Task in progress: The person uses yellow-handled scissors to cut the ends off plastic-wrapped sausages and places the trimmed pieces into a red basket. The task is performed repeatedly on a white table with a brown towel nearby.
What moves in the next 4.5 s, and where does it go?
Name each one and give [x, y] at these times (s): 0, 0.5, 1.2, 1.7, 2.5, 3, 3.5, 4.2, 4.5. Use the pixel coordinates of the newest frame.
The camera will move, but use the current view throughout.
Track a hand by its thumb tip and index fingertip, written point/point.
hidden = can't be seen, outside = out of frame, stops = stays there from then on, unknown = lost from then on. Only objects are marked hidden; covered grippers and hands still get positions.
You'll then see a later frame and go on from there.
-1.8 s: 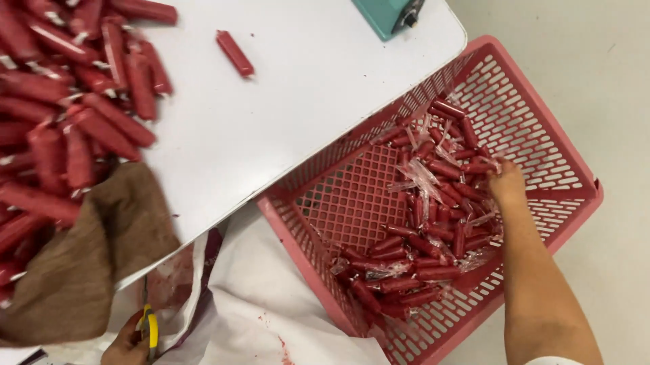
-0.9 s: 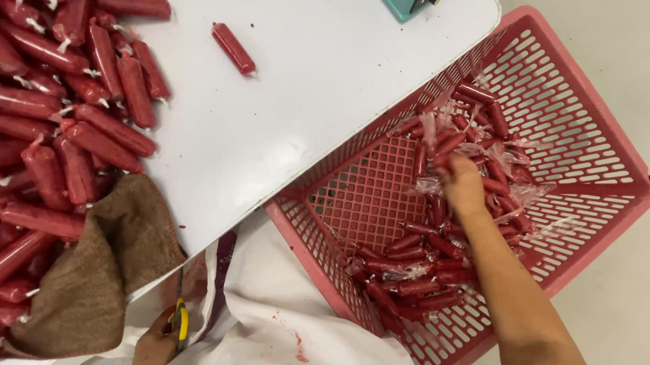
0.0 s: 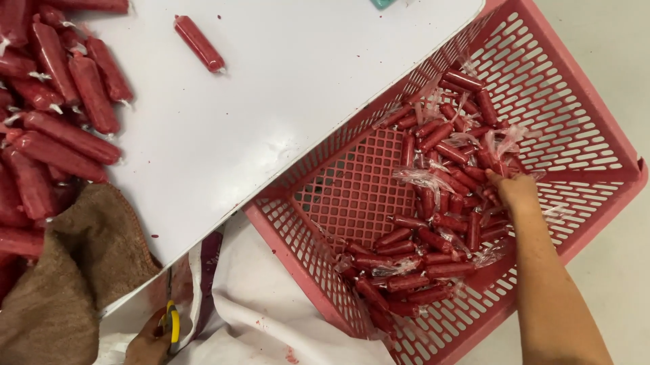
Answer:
yellow-handled scissors: [172, 310] [171, 311] [173, 310] [174, 310] [158, 321] outside outside outside outside
bunch of plastic-wrapped red sausages: [496, 165] [493, 154] [445, 148] [515, 159] [461, 133] [238, 321] [180, 289] [152, 319] [160, 314]
left hand: [172, 327]/[167, 308] [173, 327]/[167, 309] [174, 327]/[168, 307] [175, 326]/[168, 307] [153, 327]/[149, 313] outside outside outside outside
right hand: [485, 175]/[489, 182] [472, 163]/[501, 161] [444, 171]/[444, 144] [495, 152]/[504, 146] [444, 139]/[453, 134] [251, 355]/[229, 318] [187, 304]/[182, 289] [159, 338]/[152, 319] [169, 333]/[159, 314]

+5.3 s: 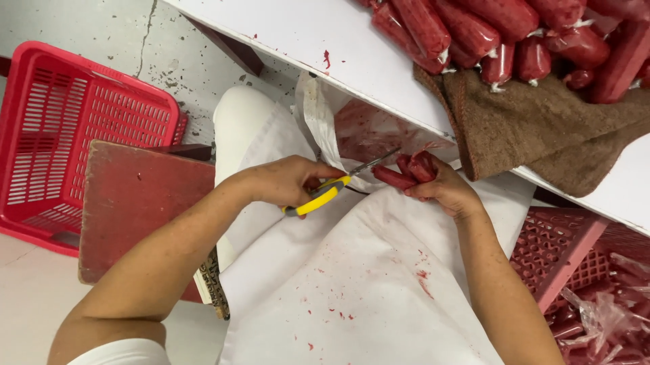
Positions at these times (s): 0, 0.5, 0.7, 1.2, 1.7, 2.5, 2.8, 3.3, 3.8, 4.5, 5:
yellow-handled scissors: [335, 187] [342, 191] [341, 190] [326, 184] [332, 190] [326, 175] [317, 174] [329, 178] [328, 179] [326, 181] [336, 181]
bunch of plastic-wrapped red sausages: [408, 171] [405, 184] [403, 185] [406, 178] [404, 183] [400, 177] [399, 175] [402, 176] [396, 180] [392, 188] [396, 184]
left hand: [314, 208]/[344, 179] [319, 212]/[351, 181] [318, 212]/[352, 181] [303, 200]/[334, 173] [305, 205]/[341, 180] [304, 188]/[333, 168] [293, 183]/[326, 168] [308, 198]/[339, 171] [301, 199]/[334, 172] [304, 200]/[336, 173] [312, 203]/[344, 177]
right hand: [400, 196]/[409, 167] [412, 208]/[403, 178] [408, 208]/[398, 177] [410, 203]/[397, 168] [411, 203]/[398, 173] [412, 197]/[395, 170] [413, 193]/[397, 169] [403, 200]/[381, 171] [410, 207]/[379, 179] [404, 214]/[374, 191] [402, 210]/[369, 186]

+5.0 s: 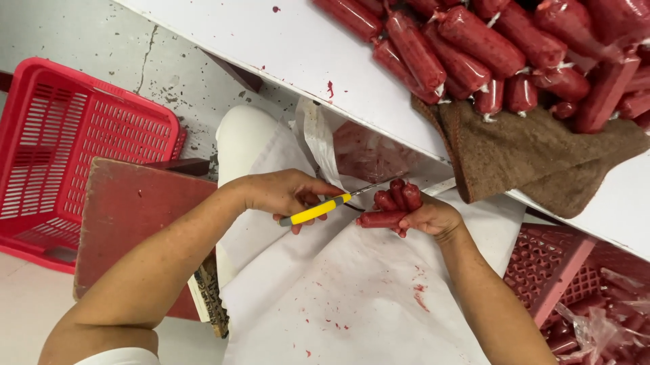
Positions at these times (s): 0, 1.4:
yellow-handled scissors: [335, 202] [370, 170]
bunch of plastic-wrapped red sausages: [393, 205] [516, 265]
left hand: [312, 224]/[343, 197] [368, 184]/[378, 156]
right hand: [399, 230]/[368, 207] [552, 258]/[489, 246]

